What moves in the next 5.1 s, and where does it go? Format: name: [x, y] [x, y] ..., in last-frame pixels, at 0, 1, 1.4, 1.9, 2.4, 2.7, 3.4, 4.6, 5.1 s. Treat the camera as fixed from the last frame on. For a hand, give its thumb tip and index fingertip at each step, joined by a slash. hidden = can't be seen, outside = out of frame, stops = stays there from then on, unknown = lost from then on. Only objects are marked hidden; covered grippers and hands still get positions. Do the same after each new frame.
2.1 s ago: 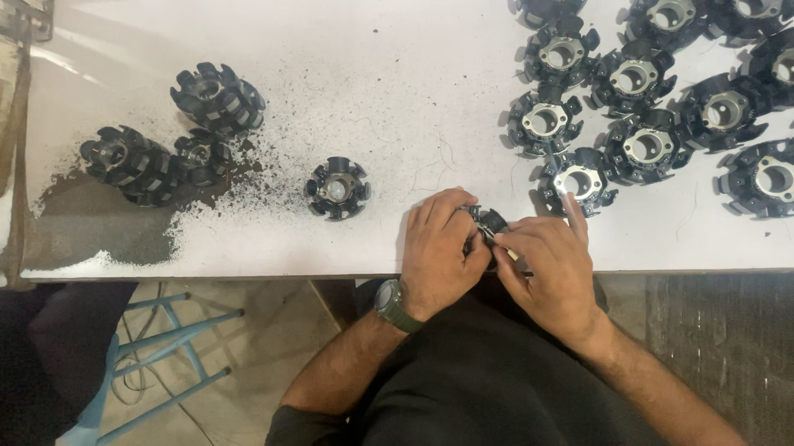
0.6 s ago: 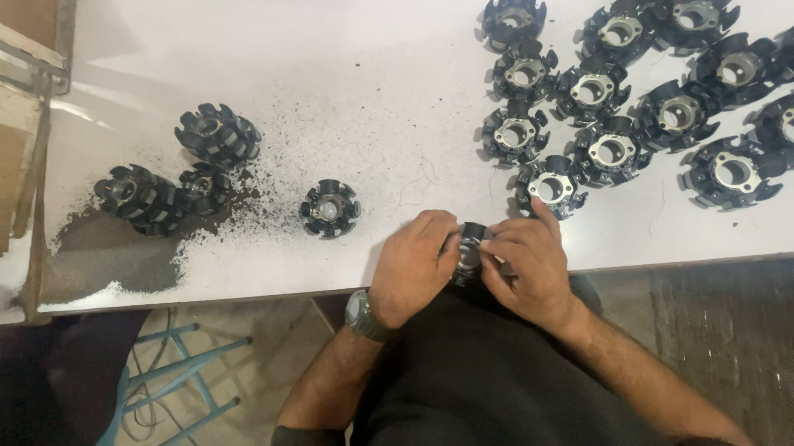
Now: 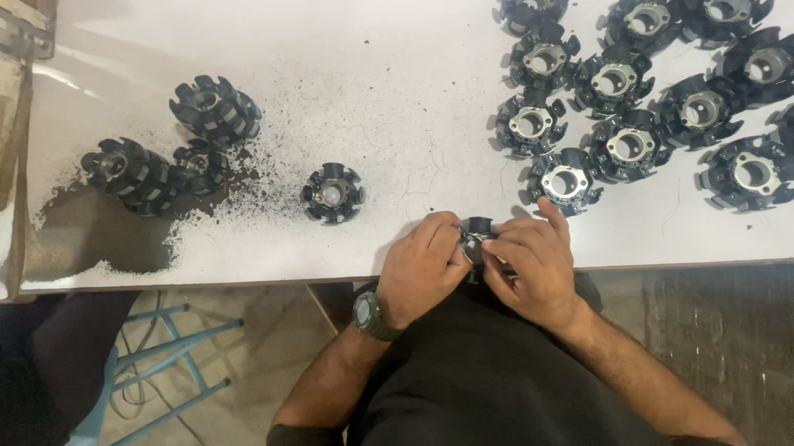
black stator core with metal hub: [476, 247] [553, 196] stops
black stator core with metal hub: [333, 193] [398, 206] [466, 237] [470, 240] [472, 241] [470, 241] [468, 241] [465, 247] [472, 245]
black stator core with metal hub: [564, 183] [593, 141] stops
small thin scraping tool: [499, 251] [577, 186] [562, 216] [503, 254] [501, 252] [497, 252] [519, 238] [500, 238] [497, 252]
left hand: [457, 245]/[455, 234] [429, 233]/[383, 148] [482, 265]/[485, 215] [468, 244]/[464, 232] [476, 244]/[468, 236] [465, 241]/[459, 238] [452, 239]/[438, 228] [454, 235]/[455, 224] [457, 239]/[455, 227]
right hand: [488, 253]/[490, 244] [567, 189]/[574, 180] [557, 220]/[570, 208] [495, 252]/[497, 239] [495, 253]/[497, 240] [489, 251]/[490, 239] [508, 236]/[514, 227] [489, 240]/[491, 226] [483, 253]/[487, 241]

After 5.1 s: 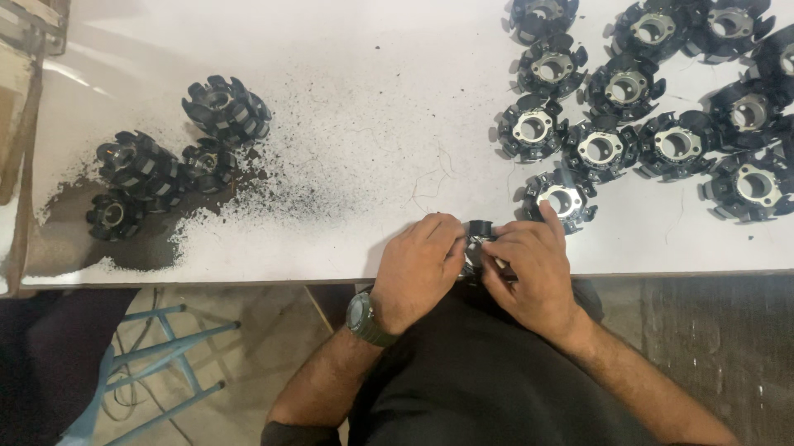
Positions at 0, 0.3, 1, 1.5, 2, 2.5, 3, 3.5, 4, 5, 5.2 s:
black stator core with metal hub: [475, 250] [479, 250] [479, 248] [569, 164] [607, 113] stops
black stator core with metal hub: [216, 100] [216, 100] [216, 100] [216, 100] [286, 142] [371, 194] [464, 237] stops
black stator core with metal hub: [232, 118] [232, 118] [232, 118] [232, 118] [299, 159] [335, 178] stops
black stator core with metal hub: [244, 130] [244, 130] [244, 130] [276, 153] [305, 173] [319, 185] [338, 202] stops
black stator core with metal hub: [599, 149] [599, 149] [599, 149] [597, 114] [632, 57] stops
small thin scraping tool: [499, 258] [504, 262] [501, 262] [537, 194] [522, 194] [503, 254] [526, 240] [493, 246] stops
left hand: [460, 244]/[458, 233] [461, 247]/[460, 233] [462, 249]/[462, 239] [305, 143]/[242, 115] [292, 147]/[243, 127] [410, 231]/[352, 145] [480, 254]/[471, 218] [460, 238]/[457, 226] [468, 239]/[461, 234] [470, 243]/[464, 234] [466, 236]/[460, 232]
right hand: [485, 259]/[490, 247] [490, 261]/[496, 251] [490, 256]/[491, 249] [533, 202]/[534, 188] [521, 197]/[523, 185] [492, 269]/[488, 254] [517, 242]/[525, 226] [484, 246]/[485, 229] stops

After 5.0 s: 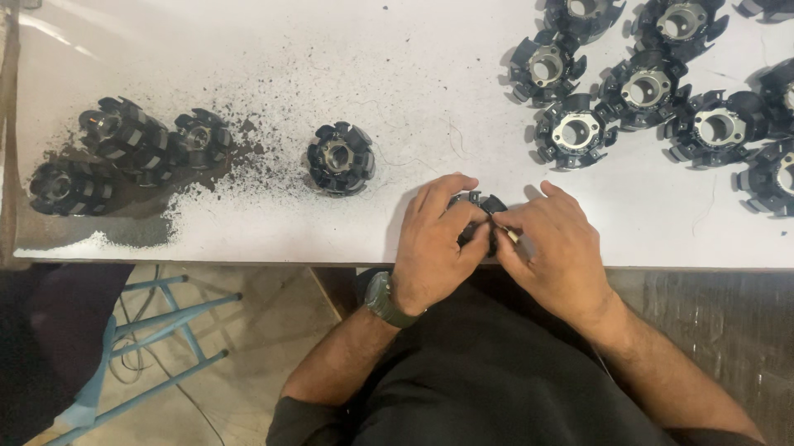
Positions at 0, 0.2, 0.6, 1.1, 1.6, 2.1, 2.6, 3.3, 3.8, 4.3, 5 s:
black stator core with metal hub: [479, 224] [482, 222] [481, 223] [478, 224] [477, 230] [477, 230] [483, 226] [586, 200] [634, 179] stops
black stator core with metal hub: [339, 155] [339, 155] [339, 155] [339, 155] [339, 155] [339, 155] [339, 155] [339, 158] [476, 230] stops
small thin scraping tool: [507, 232] [509, 231] [505, 233] [518, 225] [512, 229] [503, 236] [503, 239] [614, 199] [594, 204] [523, 240] [511, 247]
left hand: [482, 229]/[477, 219] [478, 221]/[472, 217] [475, 221]/[468, 220] [467, 213]/[468, 197] [467, 217]/[468, 201] [457, 224]/[457, 207] [463, 230]/[463, 215] [395, 205]/[351, 122] [491, 266]/[494, 177] [489, 239]/[484, 214] [478, 231]/[480, 219]
right hand: [499, 232]/[502, 217] [500, 233]/[504, 218] [498, 233]/[499, 221] [508, 221]/[513, 211] [499, 227]/[503, 213] [491, 235]/[492, 221] [490, 233]/[493, 223] [591, 195]/[604, 187] [589, 209]/[610, 195] [513, 240]/[522, 227] [502, 245]/[506, 232]

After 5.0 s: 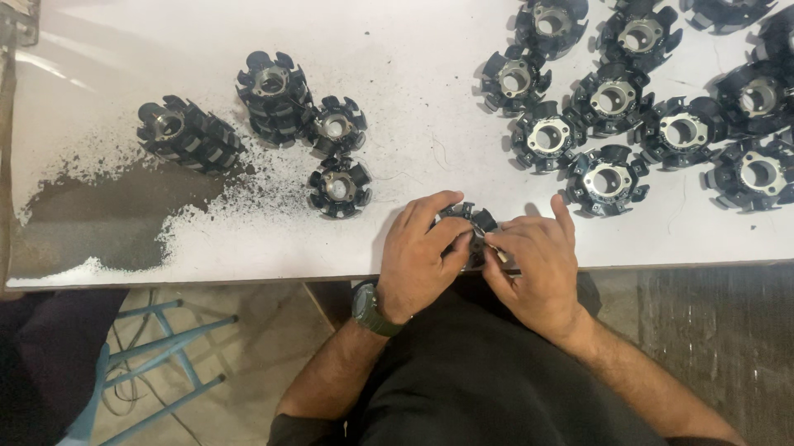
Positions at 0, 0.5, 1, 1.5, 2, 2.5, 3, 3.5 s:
small thin scraping tool: [498, 251] [496, 247] [500, 247] [509, 244] [506, 234] [503, 236] [502, 251] [500, 256]
left hand: [465, 238]/[466, 226] [472, 242]/[469, 230] [471, 237]/[466, 231] [452, 228]/[443, 221] [463, 228]/[453, 219] [449, 235]/[452, 222] [456, 234]/[457, 220] [452, 244]/[452, 232]
right hand: [489, 251]/[492, 237] [487, 247]/[490, 232] [494, 250]/[497, 234] [501, 242]/[503, 230] [496, 231]/[499, 221] [491, 235]/[495, 223] [489, 248]/[491, 236] [485, 254]/[489, 243]

